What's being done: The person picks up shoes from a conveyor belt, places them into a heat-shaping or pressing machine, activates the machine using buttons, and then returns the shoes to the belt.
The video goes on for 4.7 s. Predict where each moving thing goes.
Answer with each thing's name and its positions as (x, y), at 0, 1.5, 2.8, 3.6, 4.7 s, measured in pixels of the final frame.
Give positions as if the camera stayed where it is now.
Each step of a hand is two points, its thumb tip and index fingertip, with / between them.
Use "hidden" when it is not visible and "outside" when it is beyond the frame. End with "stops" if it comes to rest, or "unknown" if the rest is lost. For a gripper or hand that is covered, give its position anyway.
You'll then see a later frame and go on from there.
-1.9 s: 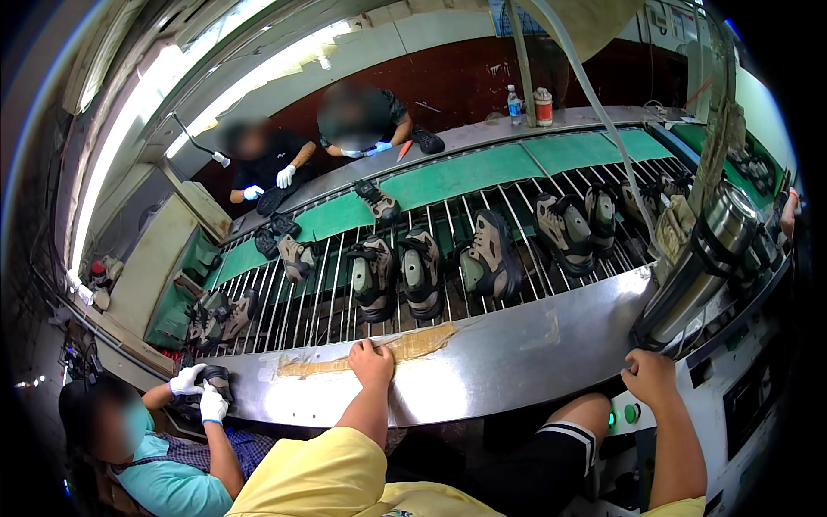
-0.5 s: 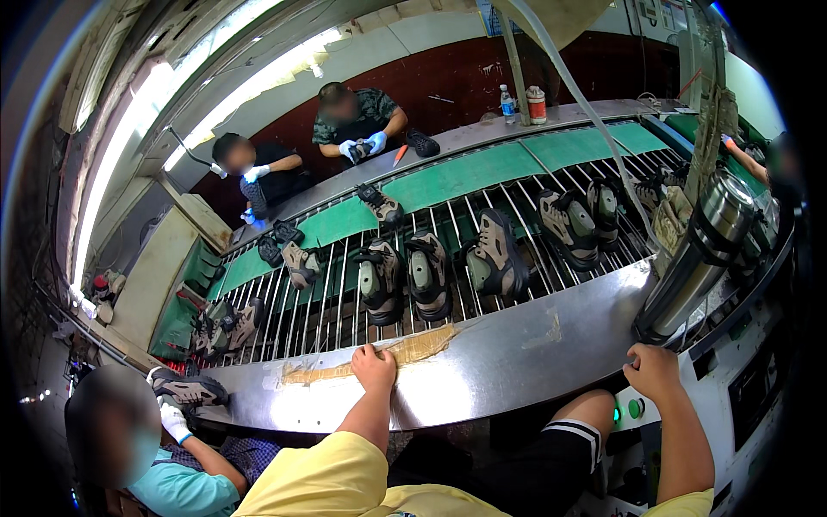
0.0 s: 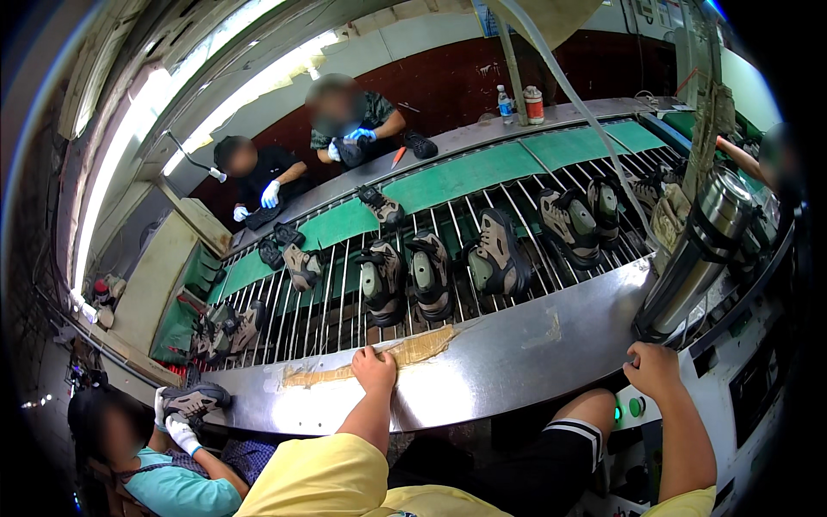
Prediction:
left hand: (384, 353)/(373, 351) (379, 355)/(367, 352) (376, 357)/(365, 355) (376, 358)/(364, 355) (343, 317)/(336, 305)

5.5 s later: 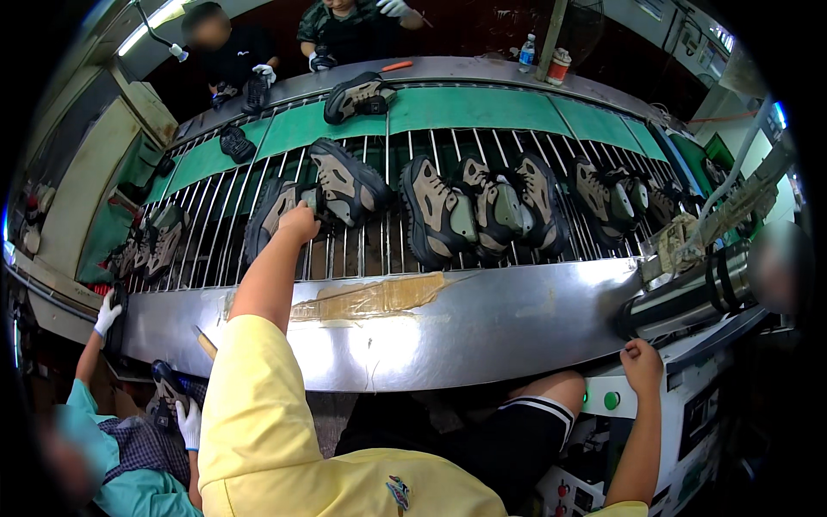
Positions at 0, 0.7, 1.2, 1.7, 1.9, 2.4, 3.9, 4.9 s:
tan and black hiking shoe: (275, 217) (274, 214) (275, 221) (274, 216) (272, 215) (265, 231) (255, 219) outside
left hand: (313, 224)/(311, 218) (308, 237)/(304, 237) (324, 245)/(328, 233) (313, 235)/(308, 230) (311, 227)/(309, 215) (256, 193)/(252, 203) (230, 209)/(222, 213) outside
right hand: (625, 355)/(629, 351) (622, 355)/(627, 351) (621, 356)/(626, 352) (620, 356)/(625, 353) (620, 356)/(624, 354) (608, 361)/(613, 354) (496, 409)/(497, 408) outside

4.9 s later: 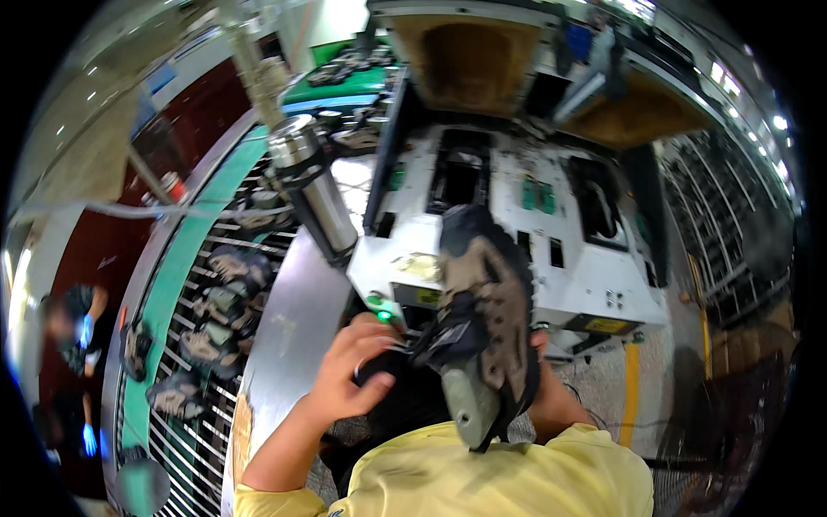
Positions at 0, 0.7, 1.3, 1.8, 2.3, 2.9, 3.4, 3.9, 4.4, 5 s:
tan and black hiking shoe: (485, 323) (613, 189) stops
tan and black hiking shoe: (178, 394) (178, 394) (178, 394) (178, 394) (178, 394) (181, 389) (181, 389) (256, 427) (390, 390) (405, 391)
left hand: (381, 374)/(385, 346) (292, 387)/(295, 389) (471, 357)/(471, 357) (509, 349)/(513, 351) (220, 406)/(226, 403) (193, 398)/(198, 392) (176, 407)/(181, 402) (253, 483)/(252, 461) (342, 427)/(327, 411) (346, 422)/(350, 414)
right hand: (528, 328)/(484, 305) (608, 176)/(623, 156) (635, 258)/(638, 251) (635, 351)/(627, 352) (438, 344)/(445, 350) (395, 351)/(401, 351) (387, 356)/(394, 356) (306, 403)/(305, 378) (428, 362)/(378, 361) (447, 363)/(385, 355)

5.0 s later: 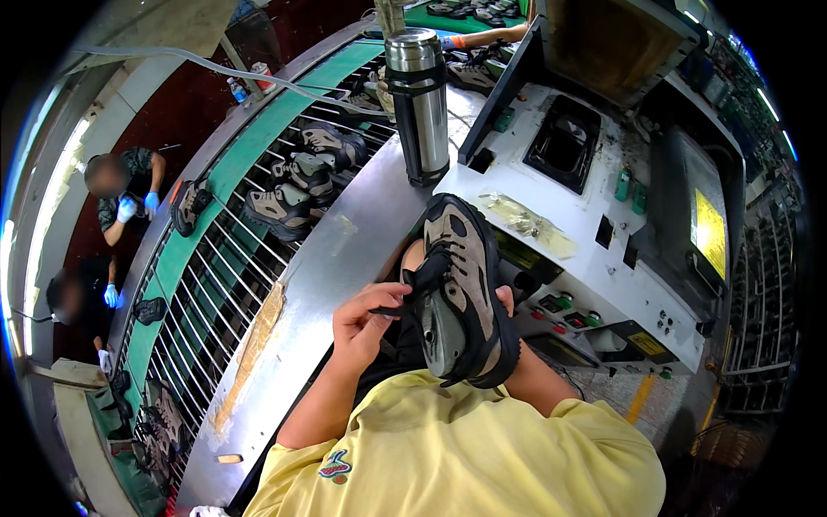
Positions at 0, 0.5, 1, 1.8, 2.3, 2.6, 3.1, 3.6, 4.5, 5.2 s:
tan and black hiking shoe: (687, 213) (687, 213) (687, 213) (687, 213) (687, 213) (687, 213) (687, 213) (682, 244) (707, 301) (314, 268)
tan and black hiking shoe: (463, 292) (462, 296) (465, 275) (595, 129) (569, 133) (571, 135) (571, 135) hidden hidden hidden
left hand: (388, 311)/(397, 303) (392, 292)/(383, 276) (437, 276)/(425, 261) (345, 289)/(345, 289) (352, 292)/(357, 290) (399, 257)/(423, 255) (366, 261)/(372, 263) (301, 322)/(302, 321) (314, 308)/(318, 308) (297, 304)/(306, 279)
right hand: (502, 290)/(446, 263) (497, 296)/(453, 278) (499, 298)/(487, 246) (607, 119)/(626, 116) (578, 125)/(598, 126) (600, 260)/(604, 254) (684, 288)/(697, 285) (689, 211)/(704, 209) (682, 295)/(705, 314) (408, 263)/(394, 262)

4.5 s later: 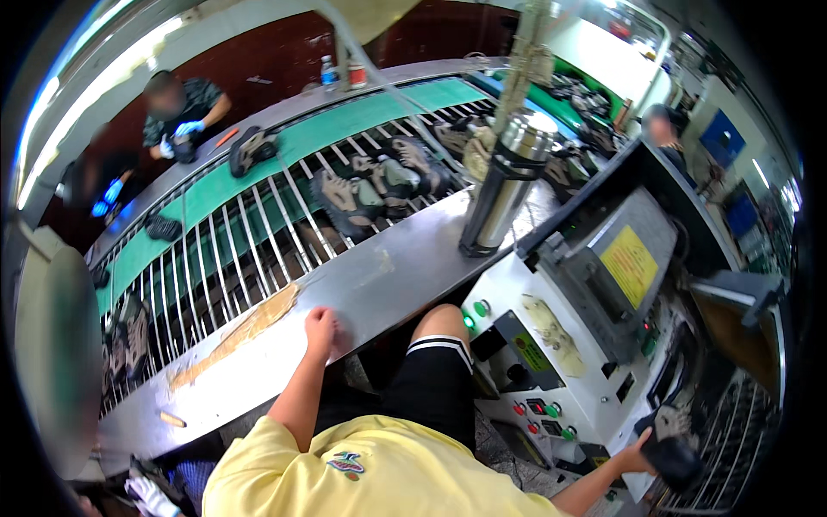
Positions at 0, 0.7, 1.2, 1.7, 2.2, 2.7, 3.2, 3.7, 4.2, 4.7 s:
tan and black hiking shoe: (672, 442) (362, 283) (285, 236) (296, 216) stops
left hand: (331, 312)/(335, 313) (330, 308)/(344, 287) (284, 224)/(272, 222) (248, 319)/(230, 315) (240, 345)/(223, 346) (239, 349)/(224, 350) (236, 351)/(222, 353) (236, 350)/(222, 352) (240, 313)/(221, 310) (252, 237)/(242, 204)
right hand: (653, 430)/(665, 452) (449, 320)/(433, 310) (493, 425)/(491, 428) (462, 367)/(462, 369) (432, 374)/(433, 375) (455, 389)/(456, 389) (468, 407)/(469, 406) (470, 420)/(472, 418) (470, 429)/(473, 426) (472, 412)/(477, 409)

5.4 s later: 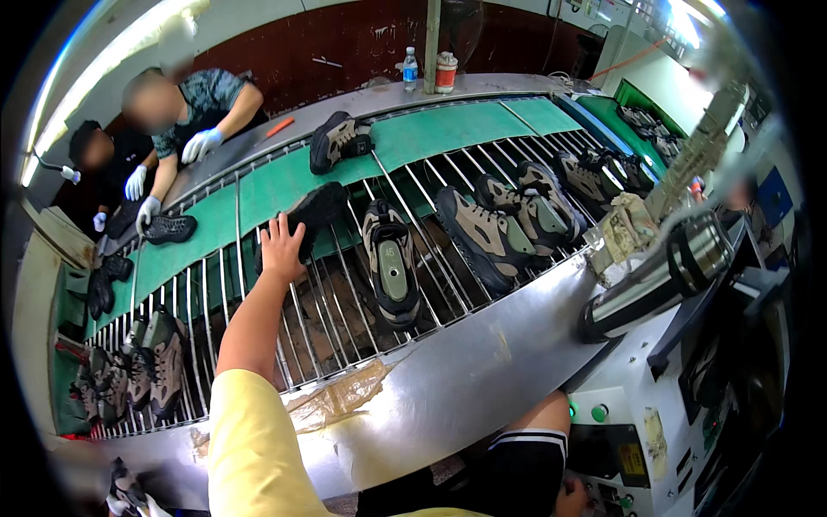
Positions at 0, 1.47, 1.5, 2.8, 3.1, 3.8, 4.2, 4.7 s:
tan and black hiking shoe: hidden (723, 373) (723, 373) (723, 373) (723, 373) (719, 359) (716, 369) (704, 435)
tan and black hiking shoe: (305, 222) hidden hidden (729, 465) (730, 460) hidden hidden hidden
left hand: (298, 267)/(301, 226) (413, 391)/(406, 395) (415, 390)/(407, 394) (552, 453)/(548, 450) outside (372, 422)/(374, 421) (355, 434)/(356, 433) (464, 452)/(467, 440)

